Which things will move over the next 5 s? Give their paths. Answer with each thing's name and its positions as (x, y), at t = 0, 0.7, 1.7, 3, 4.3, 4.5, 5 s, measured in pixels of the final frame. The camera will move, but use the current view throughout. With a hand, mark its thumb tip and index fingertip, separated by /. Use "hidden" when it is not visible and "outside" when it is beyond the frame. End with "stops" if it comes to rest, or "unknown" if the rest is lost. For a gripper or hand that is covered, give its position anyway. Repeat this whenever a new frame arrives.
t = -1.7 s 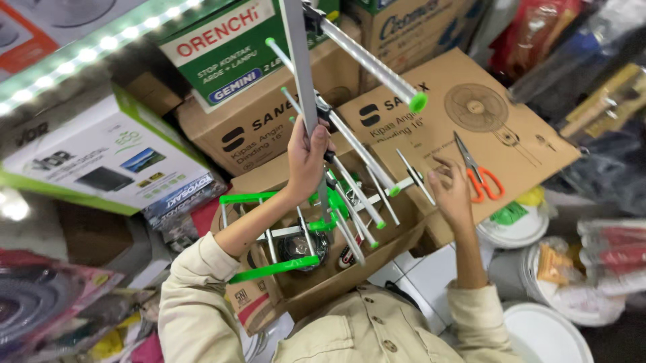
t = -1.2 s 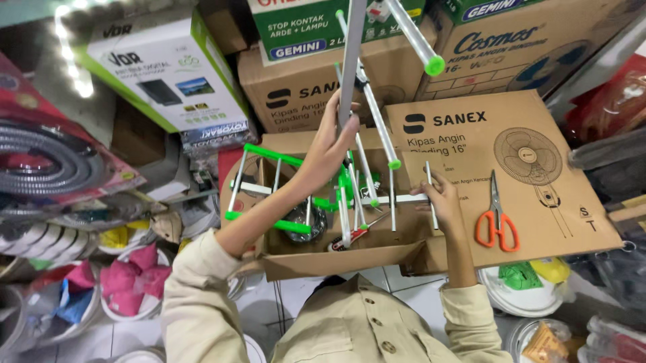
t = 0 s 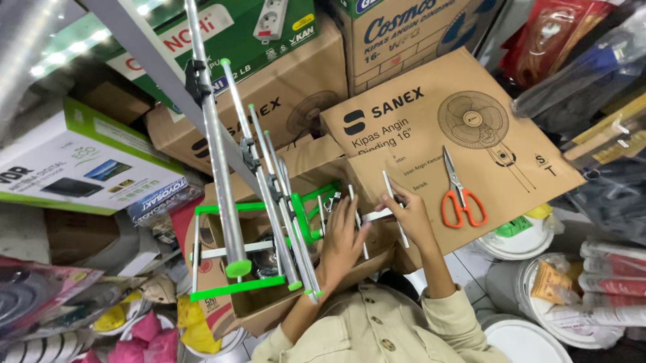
silver and green TV antenna: (283, 207) (274, 209) (275, 209) (265, 203) (261, 200) (271, 203) (293, 195)
green plastic strip: (319, 193) (319, 193) (319, 193) (323, 188) (361, 244) (360, 253) (374, 219)
left hand: (368, 225)/(354, 198) (277, 259)/(271, 230) (258, 212)/(293, 204) (317, 229)/(340, 211) (317, 228)/(341, 205) (324, 220)/(342, 200) (340, 169)/(360, 156)
right hand: (385, 197)/(385, 177) (382, 197)/(383, 178) (383, 201)/(387, 180) (335, 190)/(326, 183) (391, 250)/(378, 237) (390, 258)/(383, 244) (378, 231)/(380, 217)

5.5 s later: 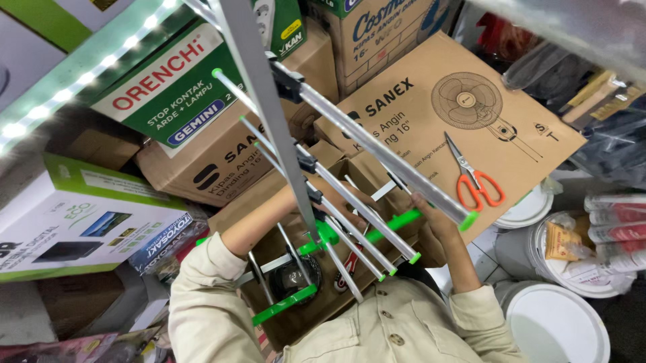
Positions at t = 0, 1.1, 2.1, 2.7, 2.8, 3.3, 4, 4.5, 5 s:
silver and green TV antenna: (313, 207) (321, 221) (323, 277) (311, 281) (312, 278) (350, 237) (355, 228) (362, 219) (363, 224)
green plastic strip: (392, 226) (395, 281) outside outside outside outside (345, 352) (350, 349) (359, 338)
left hand: (357, 164)/(372, 147) (330, 220)/(328, 219) (337, 277)/(340, 264) (318, 269)/(324, 265) (320, 264)/(325, 260) (356, 231)/(362, 225) (360, 221)/(371, 211) (298, 223)/(300, 226) (300, 306)/(304, 284)
right hand: (413, 198)/(409, 197) (432, 228)/(423, 249) (423, 340)/(418, 350) (413, 351)/(407, 359) (415, 354)/(408, 361) (412, 334)/(404, 344) (415, 323)/(406, 334) (416, 321)/(408, 331) (422, 325)/(415, 331)

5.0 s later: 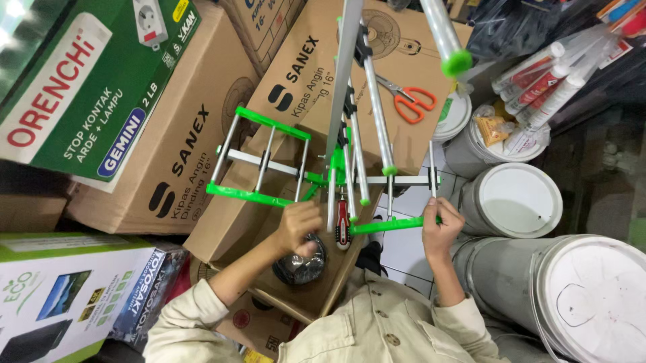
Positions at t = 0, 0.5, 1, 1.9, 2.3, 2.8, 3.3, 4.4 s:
left hand: (320, 242)/(314, 226) (358, 236)/(352, 198) (351, 225)/(350, 209) (353, 229)/(359, 199) (351, 234)/(360, 196) (350, 240)/(358, 197) (352, 231)/(357, 197) (352, 232)/(357, 191)
right hand: (433, 201)/(430, 212) (431, 200)/(423, 210) (402, 235)/(415, 224) (410, 235)/(418, 225) stops

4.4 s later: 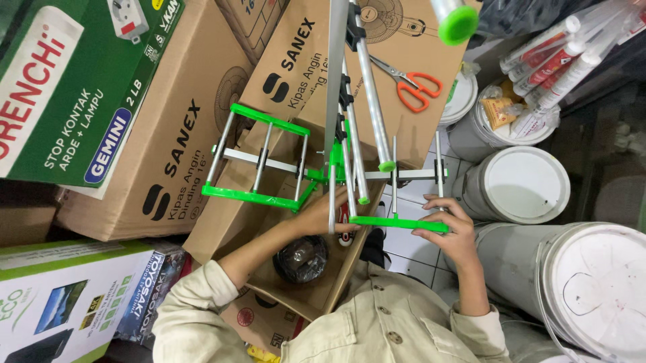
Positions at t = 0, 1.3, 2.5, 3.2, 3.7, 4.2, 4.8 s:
left hand: (356, 231)/(360, 188) (357, 227)/(359, 191) (355, 227)/(359, 196) stops
right hand: (414, 234)/(422, 224) (412, 231)/(421, 220) (423, 229)/(436, 219) (428, 233)/(445, 221) (430, 228)/(451, 211) (426, 222)/(433, 206) (416, 215)/(429, 208)

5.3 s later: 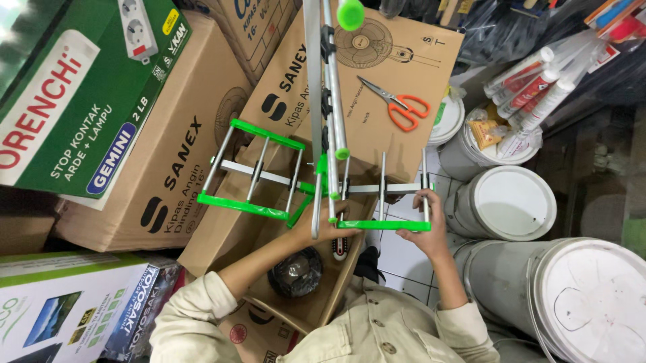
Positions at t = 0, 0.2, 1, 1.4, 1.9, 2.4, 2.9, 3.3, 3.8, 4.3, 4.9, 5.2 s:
silver and green TV antenna: (323, 151) (324, 152) (323, 152) (329, 149) (328, 147) (327, 147) (327, 146) (329, 149) (329, 146) (329, 145) (328, 151) (325, 170)
green plastic strip: (384, 225) (384, 225) (383, 226) (382, 223) (381, 222) (380, 222) (379, 221) (382, 220) (380, 224) (380, 224) (385, 231) (389, 247)
green plastic strip: (300, 210) (300, 210) (300, 210) (300, 210) (300, 210) (300, 210) (300, 210) (305, 204) (307, 201) (302, 217) (413, 213) (417, 174)
left hand: (355, 234)/(344, 212) (357, 233)/(340, 219) (356, 235)/(339, 219) (355, 232)/(342, 215) (354, 232)/(341, 214) (355, 229)/(341, 211) (348, 230)/(339, 210) (306, 241)/(307, 217) (300, 218)/(300, 213) (290, 251)/(292, 238) (364, 248)/(371, 236) (388, 202)/(393, 195)
right hand: (394, 229)/(420, 193) (395, 228)/(420, 205) (394, 228)/(422, 192) (395, 223)/(419, 202) (393, 223)/(418, 208) (391, 225)/(416, 206) (390, 224)/(415, 205) (395, 225)/(419, 207) (395, 226)/(418, 211) (395, 228)/(418, 214) (392, 235)/(414, 219) (391, 249)/(416, 237)

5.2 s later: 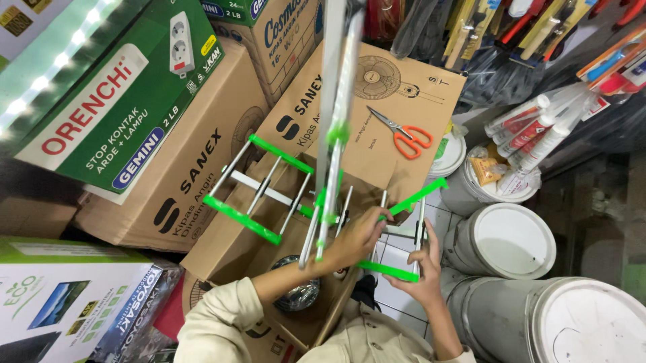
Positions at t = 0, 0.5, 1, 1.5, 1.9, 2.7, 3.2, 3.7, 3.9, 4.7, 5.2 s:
silver and green TV antenna: (328, 192) (316, 201) (319, 196) (329, 195) (328, 197) (322, 202) (320, 203) (326, 200) stops
green plastic strip: (384, 269) (377, 274) (378, 276) (385, 274) (382, 276) (399, 289) (405, 292) hidden hidden hidden hidden
green plastic strip: (413, 200) (409, 200) (405, 201) (398, 206) (412, 204) (409, 194) (408, 194) (383, 185) (374, 181) (371, 191) hidden
left hand: (385, 224)/(389, 218) (377, 225)/(381, 221) (376, 226)/(380, 224) (375, 238)/(381, 221) (379, 225)/(380, 224) (381, 261)/(375, 229) (374, 269)/(371, 239) (372, 270)/(371, 241) stops
right hand: (386, 271)/(410, 261) (391, 279)/(410, 264) (420, 229)/(430, 210) (432, 194)/(442, 173) (434, 196)/(438, 178) (436, 197)/(442, 192) (428, 195)/(418, 191) (437, 224)/(429, 220) (437, 228)/(428, 225) (436, 205)/(424, 206) (431, 203)/(419, 205)

